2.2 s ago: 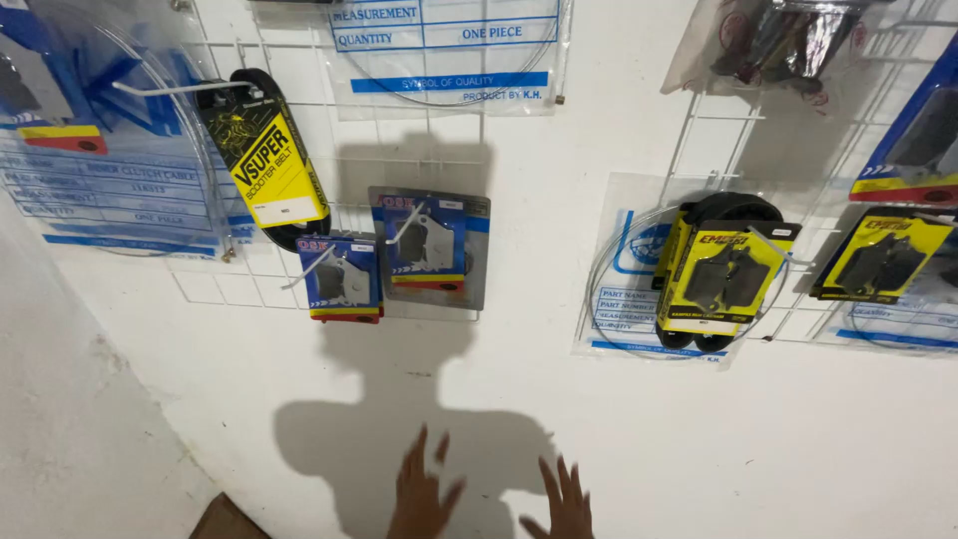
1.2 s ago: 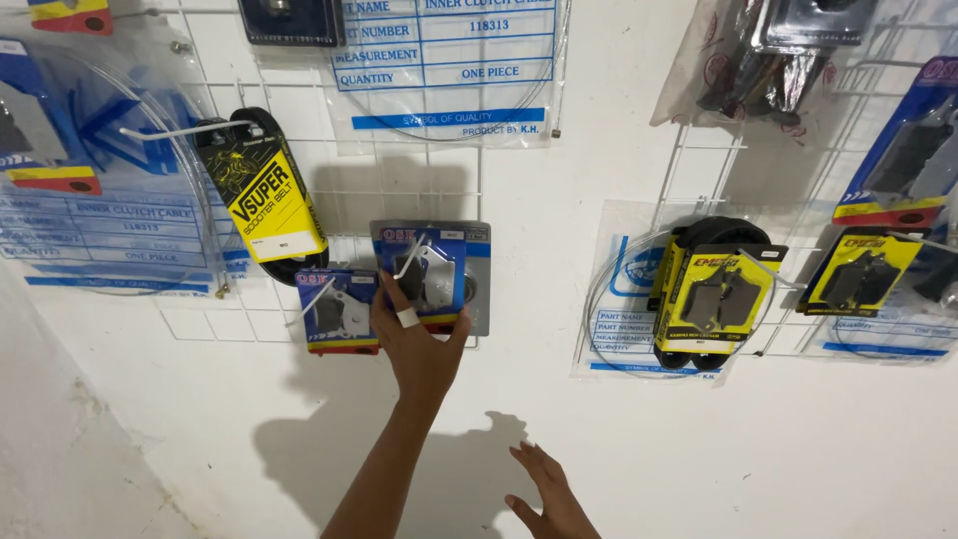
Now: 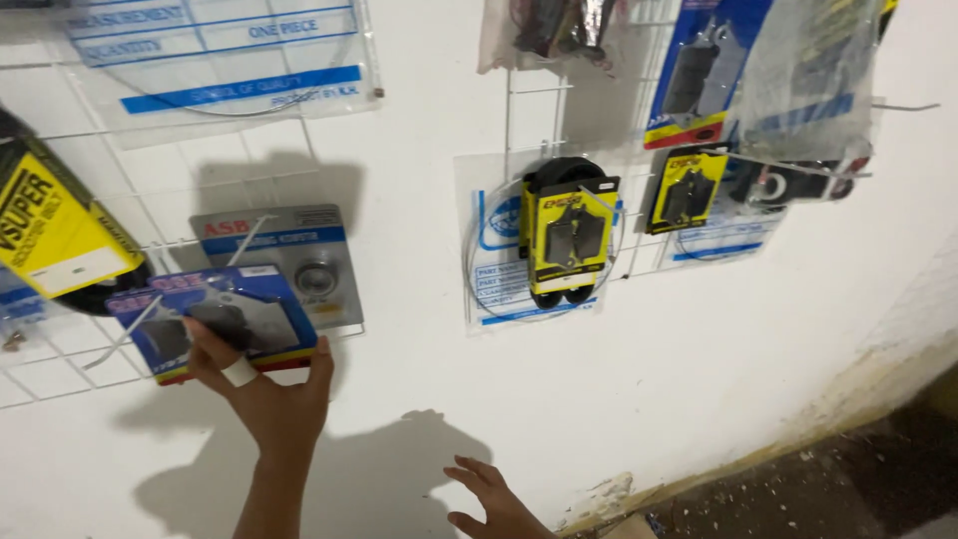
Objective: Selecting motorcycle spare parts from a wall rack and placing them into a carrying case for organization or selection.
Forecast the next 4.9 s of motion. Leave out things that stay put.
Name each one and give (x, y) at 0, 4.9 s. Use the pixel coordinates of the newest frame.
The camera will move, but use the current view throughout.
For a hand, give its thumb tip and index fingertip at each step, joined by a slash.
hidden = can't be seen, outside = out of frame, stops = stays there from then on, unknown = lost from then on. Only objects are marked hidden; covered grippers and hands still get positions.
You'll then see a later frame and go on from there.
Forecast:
blue brake pad pack: (239, 319) (281, 269)
blue brake pad pack: (153, 332) (157, 373)
left hand: (313, 343)/(193, 327) (152, 405)/(156, 379)

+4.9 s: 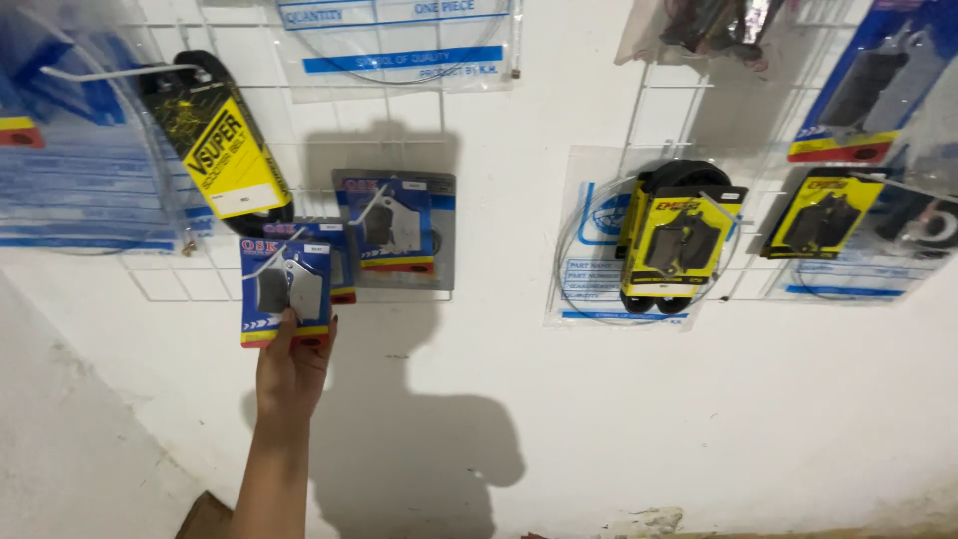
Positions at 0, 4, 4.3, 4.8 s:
blue brake pad pack: (286, 290) (320, 263) stops

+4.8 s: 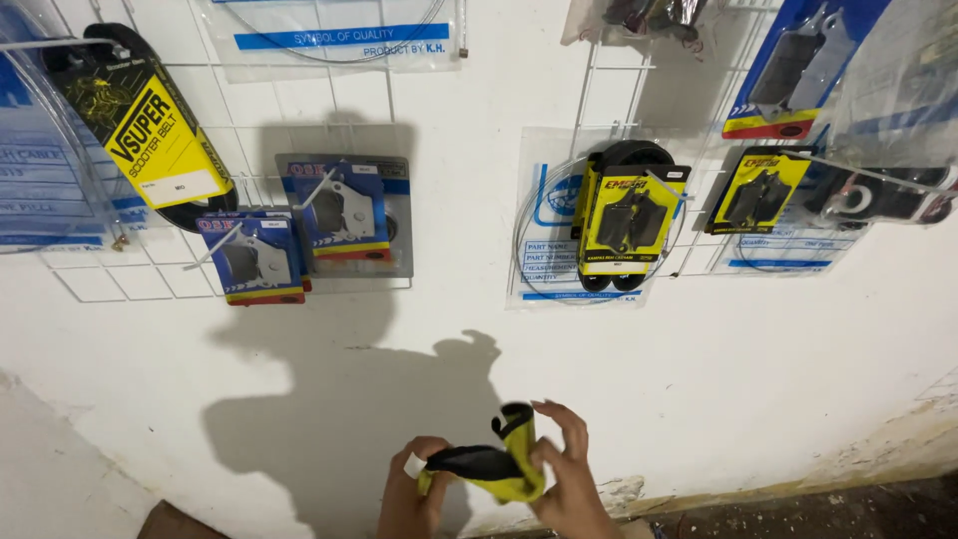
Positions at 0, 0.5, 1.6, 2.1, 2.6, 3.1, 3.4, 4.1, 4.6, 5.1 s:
gray and yellow cloth: (486, 463) (496, 494) (525, 509) (504, 483) (498, 465) (486, 485) (479, 431) (487, 491) (455, 472) (445, 517)
left hand: (448, 474)/(451, 452) (475, 490)/(478, 462) (488, 529)/(492, 490) (439, 449)/(435, 444) (365, 428)/(367, 445) (371, 439)/(368, 452) (392, 446)/(387, 486) (400, 487)/(405, 468) (301, 480)/(284, 466) (411, 480)/(439, 458)
right hand: (504, 484)/(530, 473) (527, 496)/(521, 479) (562, 498)/(562, 488) (600, 494)/(606, 494) (675, 492)/(663, 472) (610, 456)/(605, 452) (578, 444)/(571, 424) (574, 469)/(608, 413) (631, 499)/(625, 489) outside/(547, 537)

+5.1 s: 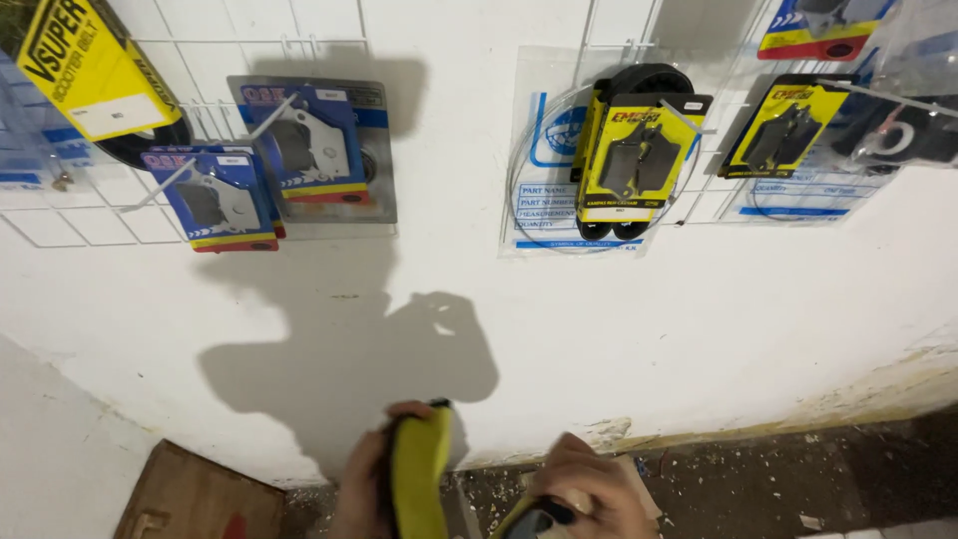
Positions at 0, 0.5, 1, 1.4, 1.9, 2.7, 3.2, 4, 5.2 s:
gray and yellow cloth: (427, 479) (501, 468) (483, 499) (516, 460) (493, 441) (475, 472) (484, 452) (504, 450) (501, 493)
left hand: (393, 439)/(423, 417) (477, 467)/(489, 441) (484, 468)/(509, 463) (446, 475)/(449, 448) (439, 455)/(435, 425) (443, 440)/(430, 443) (418, 422)/(409, 423) (438, 456)/(414, 453) (457, 460)/(469, 475)
right hand: (538, 509)/(534, 504) (513, 469)/(512, 448) (511, 465)/(504, 453) (574, 433)/(568, 412) (567, 421)/(564, 416) (544, 438)/(539, 432) (563, 442)/(561, 433) (578, 429)/(577, 426) (554, 476)/(542, 469)

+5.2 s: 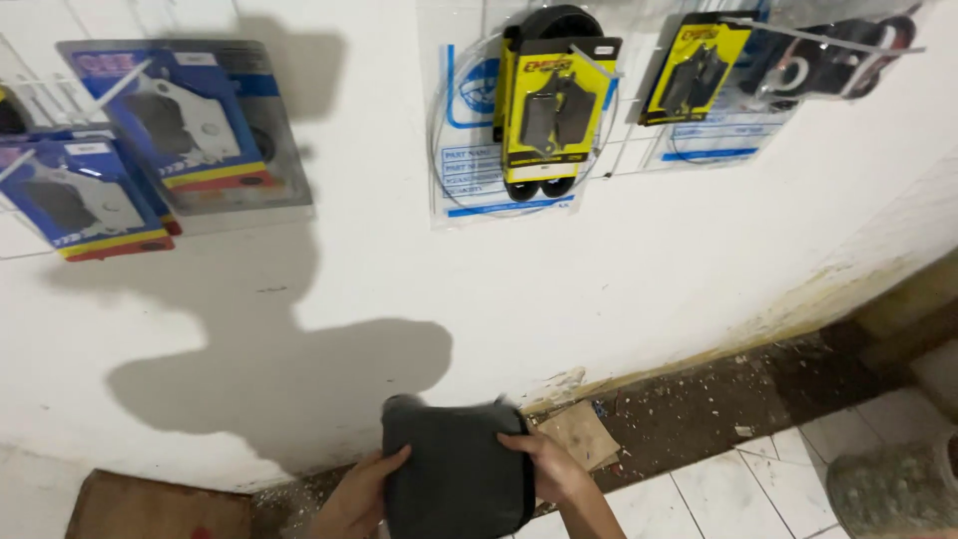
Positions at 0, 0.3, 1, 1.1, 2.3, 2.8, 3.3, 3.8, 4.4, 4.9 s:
gray and yellow cloth: (455, 469) (460, 477) (431, 488) (433, 492) (432, 406) (427, 412) (428, 429) (430, 443) (426, 456) (437, 432)
left hand: (406, 447)/(422, 457) (404, 450)/(408, 450) (369, 496)/(385, 485) (376, 497)/(380, 479) (338, 432)/(355, 401) (330, 420)/(338, 396) (329, 422)/(343, 414) (318, 411)/(381, 424) (370, 450)/(393, 452) (353, 451)/(379, 453)
right hand: (504, 441)/(493, 436) (499, 444)/(489, 447) (484, 456)/(463, 444) (479, 449)/(461, 433) (515, 387)/(496, 356) (518, 363)/(510, 344) (505, 366)/(495, 361) (487, 368)/(475, 389) (486, 428)/(480, 398) (488, 410)/(488, 387)

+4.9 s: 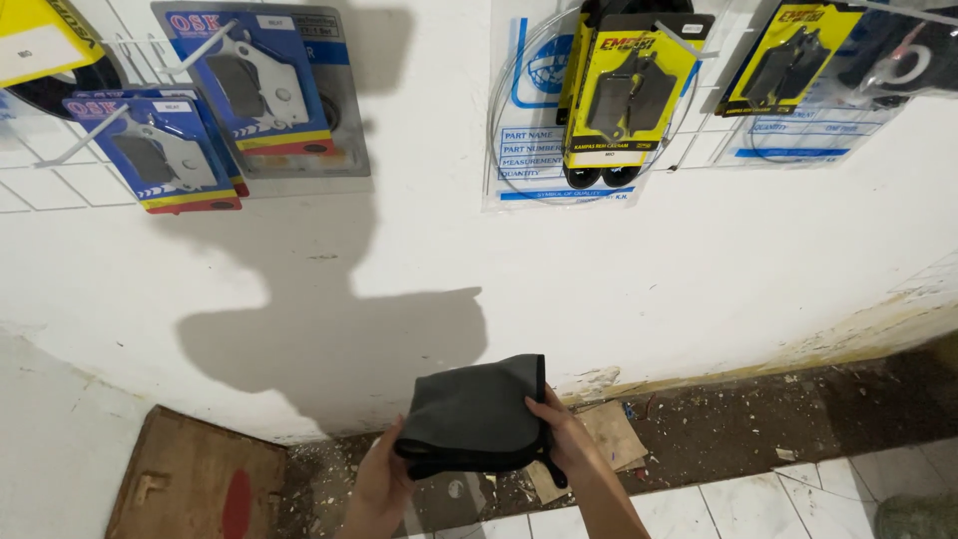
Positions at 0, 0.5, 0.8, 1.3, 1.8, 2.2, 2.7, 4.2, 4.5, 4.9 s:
gray and yellow cloth: (474, 416) (488, 429) (458, 406) (493, 489) (483, 466) (484, 432) (486, 445) (483, 477) (482, 473) (472, 454)
left hand: (393, 422)/(417, 428) (414, 440)/(439, 447) (421, 444)/(421, 428) (459, 494)/(466, 478) (435, 482)/(440, 463) (429, 455)/(427, 441) (430, 458)/(422, 436) (437, 459)/(442, 454) (408, 481)/(435, 474) (425, 439)/(442, 431)
right hand: (528, 402)/(528, 379) (536, 410)/(532, 388) (532, 434)/(540, 398) (515, 488)/(509, 454) (526, 478)/(526, 462) (530, 444)/(531, 430) (525, 447)/(528, 435) (524, 439)/(530, 435) (525, 447)/(538, 459) (515, 404)/(498, 416)

